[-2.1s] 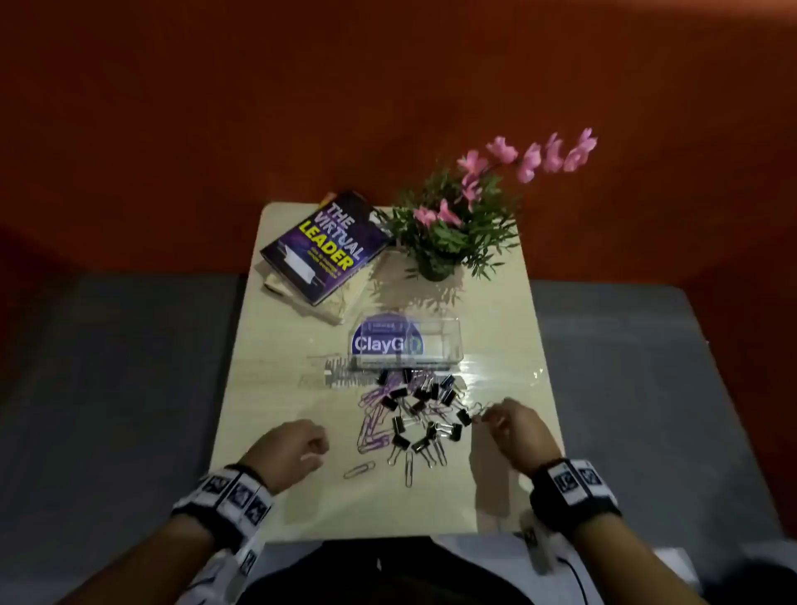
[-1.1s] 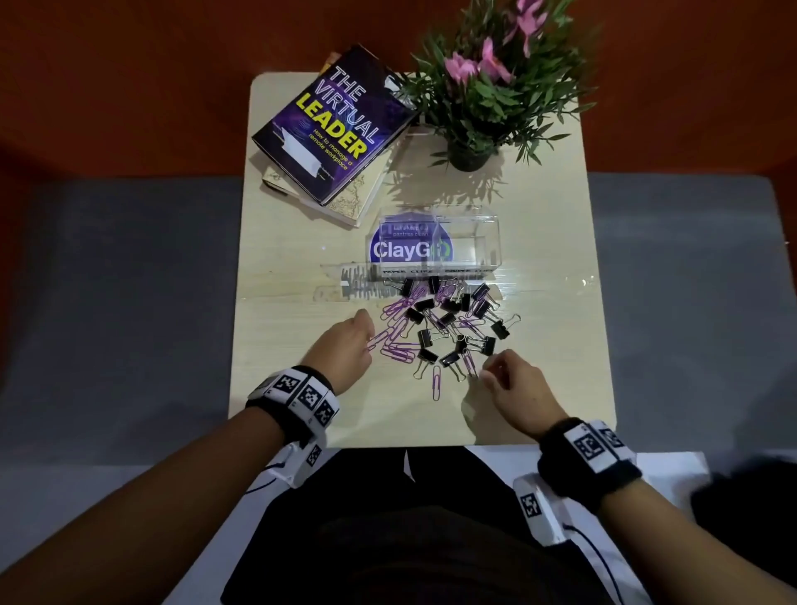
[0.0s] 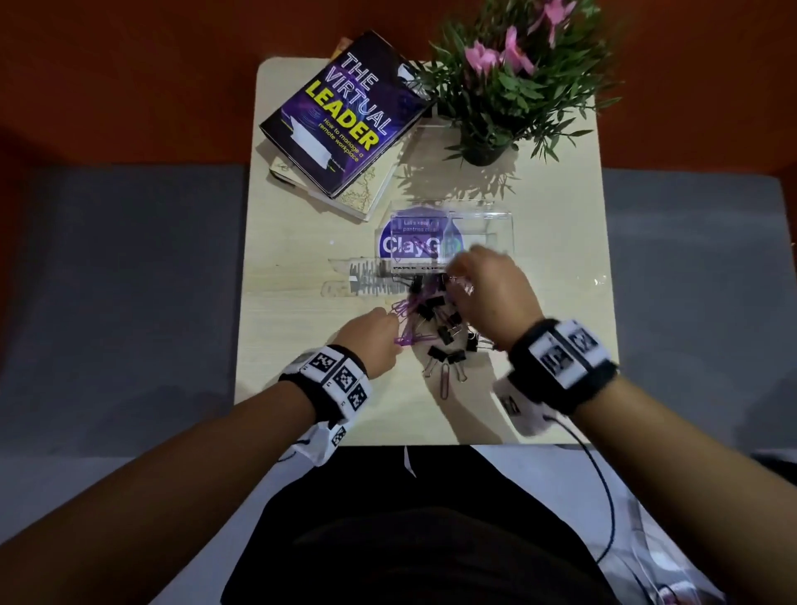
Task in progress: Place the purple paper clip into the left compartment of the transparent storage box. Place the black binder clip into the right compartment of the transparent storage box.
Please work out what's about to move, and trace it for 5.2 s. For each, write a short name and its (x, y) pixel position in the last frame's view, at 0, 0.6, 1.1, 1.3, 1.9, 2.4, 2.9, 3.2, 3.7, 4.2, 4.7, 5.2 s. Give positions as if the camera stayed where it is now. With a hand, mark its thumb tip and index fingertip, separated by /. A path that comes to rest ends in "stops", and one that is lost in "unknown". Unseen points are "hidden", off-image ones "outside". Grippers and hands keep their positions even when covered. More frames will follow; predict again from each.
purple paper clip: (445, 380) (477, 347) (505, 318) hidden hidden hidden hidden hidden hidden hidden hidden hidden
left hand: (399, 341)/(388, 338) (421, 244)/(429, 230) (378, 339)/(373, 337) (366, 317)/(378, 318) (394, 318)/(389, 312) (403, 229)/(391, 226) (432, 279)/(442, 272) (441, 297)/(428, 284) (439, 301)/(422, 305) (377, 308)/(394, 292) (396, 319)/(393, 318) (414, 226)/(417, 215)
right hand: (455, 283)/(450, 281) (452, 370)/(455, 377) (512, 341)/(506, 320) (504, 333)/(487, 315) (483, 324)/(489, 325) (435, 245)/(426, 229) (507, 306)/(487, 298) (493, 312)/(488, 311) (493, 325)/(491, 323) (473, 316)/(475, 312) (452, 280)/(458, 285) (481, 261)/(459, 255)

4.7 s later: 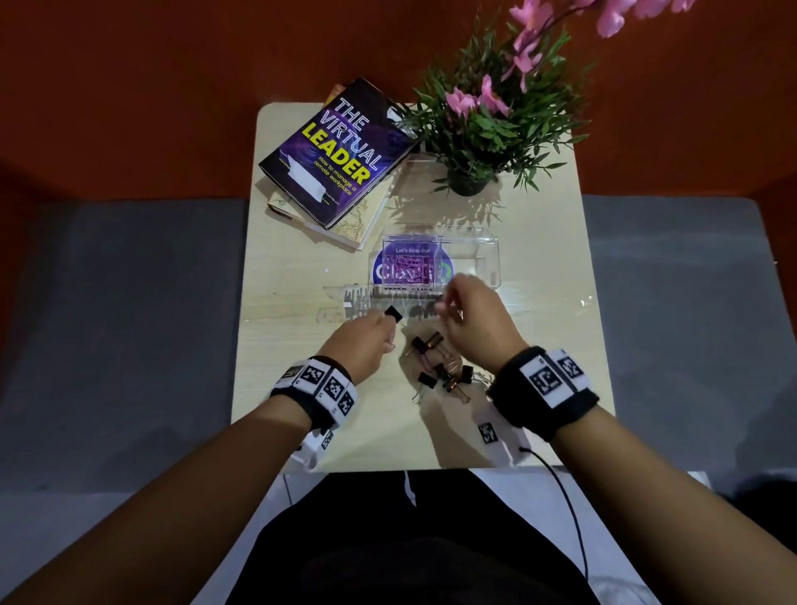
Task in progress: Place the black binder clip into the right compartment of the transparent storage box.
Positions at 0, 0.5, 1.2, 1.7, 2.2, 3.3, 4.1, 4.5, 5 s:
black binder clip: hidden hidden hidden (493, 316) hidden (511, 323) stops
bunch of black binder clips: hidden hidden hidden hidden hidden (487, 361) (478, 352) (500, 322) (476, 261)
left hand: (390, 344)/(387, 342) (404, 253)/(407, 244) (419, 352)/(418, 353) (433, 326)/(452, 311) (460, 310)/(448, 306) (424, 385)/(427, 330) (430, 359)/(433, 347) (424, 339)/(429, 344) (465, 255)/(462, 251)
right hand: (441, 304)/(448, 309) (469, 286)/(448, 280) (469, 330)/(464, 324) (513, 322)/(499, 319) (478, 334)/(480, 330) (489, 409)/(492, 347) (470, 368)/(468, 352) (490, 329)/(489, 325) (487, 266)/(479, 253)

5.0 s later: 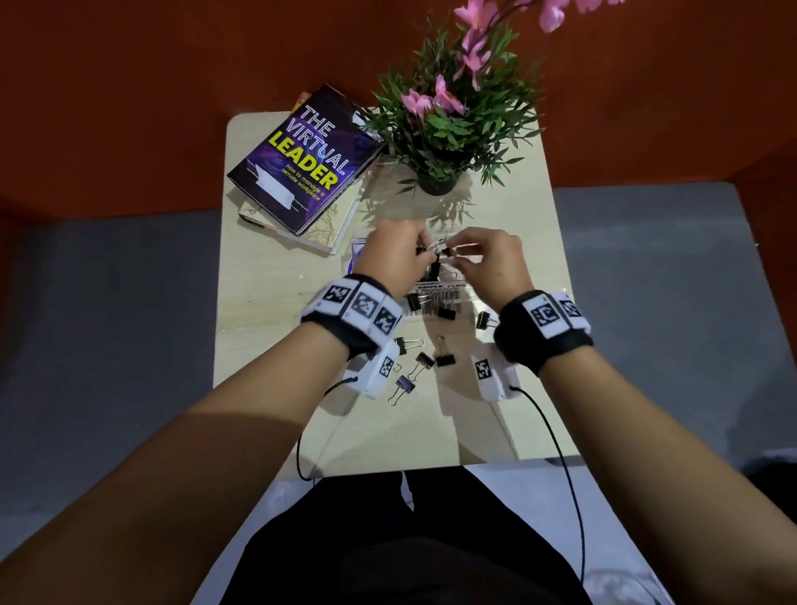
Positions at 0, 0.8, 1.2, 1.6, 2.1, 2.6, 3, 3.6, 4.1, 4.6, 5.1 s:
black binder clip: (405, 384) (405, 384) (405, 384) (405, 384) (405, 384) (405, 384) (405, 384) (405, 384) (405, 384) (423, 383) (425, 353)
black binder clip: (425, 361) (425, 361) (425, 361) (425, 361) (425, 361) (425, 361) (427, 359) (430, 356) (419, 322) hidden hidden
black binder clip: (482, 321) (450, 344) hidden hidden hidden hidden hidden hidden hidden hidden hidden
left hand: (432, 254)/(428, 250) (379, 333)/(382, 326) (386, 362)/(395, 339) (368, 362)/(375, 349) (436, 244)/(437, 232) (392, 321)/(416, 298) (389, 328)/(398, 316) (389, 336)/(400, 329) (405, 350)/(397, 338) (417, 385)/(414, 375) (424, 356)/(415, 355)
right hand: (455, 263)/(447, 251) (444, 353)/(443, 339) (446, 373)/(443, 366) (455, 324)/(453, 314) (470, 307)/(458, 301) (462, 338)/(447, 324) (425, 370)/(413, 363) (447, 352)/(450, 359) (452, 302)/(439, 297) (495, 300)/(478, 292) (562, 527)/(555, 538)

